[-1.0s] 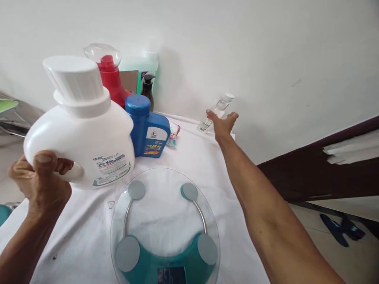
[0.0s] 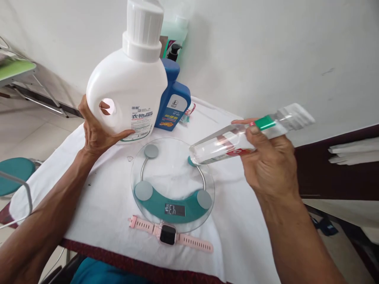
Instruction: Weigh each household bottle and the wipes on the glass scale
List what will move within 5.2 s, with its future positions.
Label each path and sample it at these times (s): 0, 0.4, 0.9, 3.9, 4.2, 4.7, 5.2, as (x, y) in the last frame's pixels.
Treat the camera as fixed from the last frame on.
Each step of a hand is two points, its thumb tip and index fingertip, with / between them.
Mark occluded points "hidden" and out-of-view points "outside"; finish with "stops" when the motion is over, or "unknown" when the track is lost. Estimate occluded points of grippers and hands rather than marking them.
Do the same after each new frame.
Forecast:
clear bottle with white cap: (249, 138) (202, 160) (199, 159) (86, 133) stops
blue plastic bottle: (173, 101) (173, 101) (173, 101) (173, 101) (173, 100) (186, 97) (210, 144)
right hand: (249, 122)/(243, 125) (195, 153)/(197, 145) (204, 167)/(204, 151) (126, 121)/(151, 95) (172, 96)/(186, 86) (186, 97)/(200, 93) (205, 158)/(221, 152)

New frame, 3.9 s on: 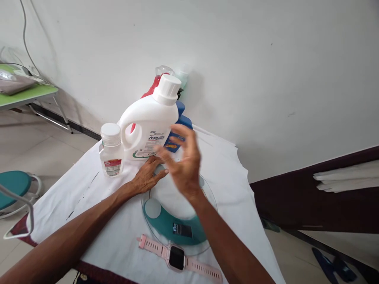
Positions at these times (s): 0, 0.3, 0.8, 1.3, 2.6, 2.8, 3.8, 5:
blue plastic bottle: (181, 126) (180, 128) (191, 126) (213, 166) (212, 160) (212, 160) (229, 150) (229, 126)
right hand: (155, 145)/(172, 126) (181, 125)/(190, 118) (192, 127)/(202, 124) (212, 177)/(223, 173) (249, 201)/(223, 210) (242, 199)/(221, 209) (240, 148)/(242, 147) (179, 133)/(191, 115)

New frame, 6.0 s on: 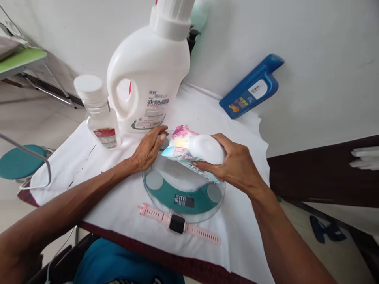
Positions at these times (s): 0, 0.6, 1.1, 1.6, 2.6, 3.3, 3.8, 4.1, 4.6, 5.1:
pack of wet wipes: (192, 151) (193, 154) (193, 154) (193, 154) (240, 108) (231, 101) stops
dark olive pump bottle: (192, 39) (192, 39) (192, 39) (192, 39) (192, 39) (192, 39) (189, 49) (204, 65) (217, 138) (219, 137)
right hand: (189, 161)/(201, 145) (263, 164)/(241, 162) (253, 161)/(231, 162) (249, 159)/(234, 159) (234, 113)/(251, 112) (200, 74)/(212, 67) (180, 43)/(183, 49) (207, 47)/(209, 59) (222, 119)/(217, 124) (264, 154)/(241, 138)

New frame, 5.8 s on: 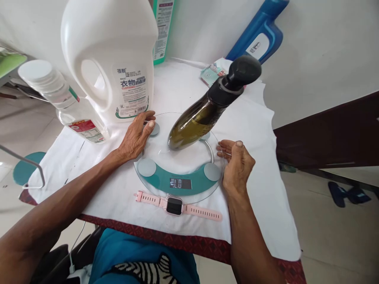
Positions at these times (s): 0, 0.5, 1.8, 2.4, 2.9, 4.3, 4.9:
large white detergent jug: (113, 55) (113, 55) (113, 55) (113, 55) (113, 55) (156, 11) (258, 98)
dark olive pump bottle: (207, 109) (207, 109) (277, 77) (262, 67) (259, 69) (279, 53) (279, 53)
left hand: (153, 121)/(156, 115) (155, 121)/(157, 115) (152, 119)/(153, 116) (152, 120)/(154, 115) (152, 120)/(154, 116) (154, 123)/(159, 122) (145, 120)/(152, 118)
right hand: (241, 140)/(219, 144) (238, 140)/(219, 145) (268, 63)/(290, 66) (255, 52)/(276, 58) (261, 54)/(276, 62) (142, 14)/outside (248, 117)/(326, 44)

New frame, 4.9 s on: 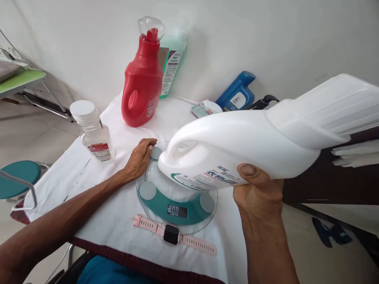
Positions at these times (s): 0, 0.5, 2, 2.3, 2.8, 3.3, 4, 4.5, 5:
large white detergent jug: (243, 146) (241, 142) (222, 153) (226, 153) (262, 115) (255, 115) (258, 116) (261, 122) (261, 122)
left hand: (151, 146)/(157, 143) (158, 145)/(159, 144) (190, 150)/(182, 137) (214, 144)/(180, 148) (280, 105)/(248, 112) (264, 108)/(243, 115) (221, 141)/(217, 125) (197, 90)/(183, 69) (153, 86)/(138, 100)
right hand: (237, 161)/(279, 125) (303, 196)/(248, 169) (240, 184)/(218, 178) (244, 186)/(218, 178) (249, 185)/(219, 177) (248, 182)/(217, 177) (242, 181)/(217, 178) (240, 181)/(216, 178) (239, 182)/(217, 171)

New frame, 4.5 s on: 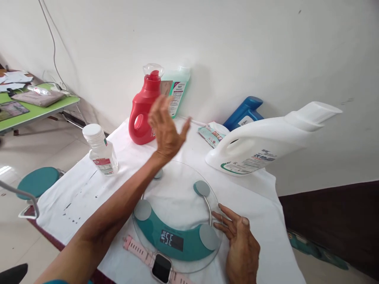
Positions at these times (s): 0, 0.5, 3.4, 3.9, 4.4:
red detergent jug: (145, 110) (149, 109) (202, 163) stops
left hand: (191, 117)/(178, 100) (154, 112)/(141, 122) (137, 153)/(152, 157) unknown
right hand: (243, 214)/(219, 207) (239, 215)/(218, 199) (221, 222)/(217, 198) (222, 217)/(218, 199) (225, 219)/(220, 199)

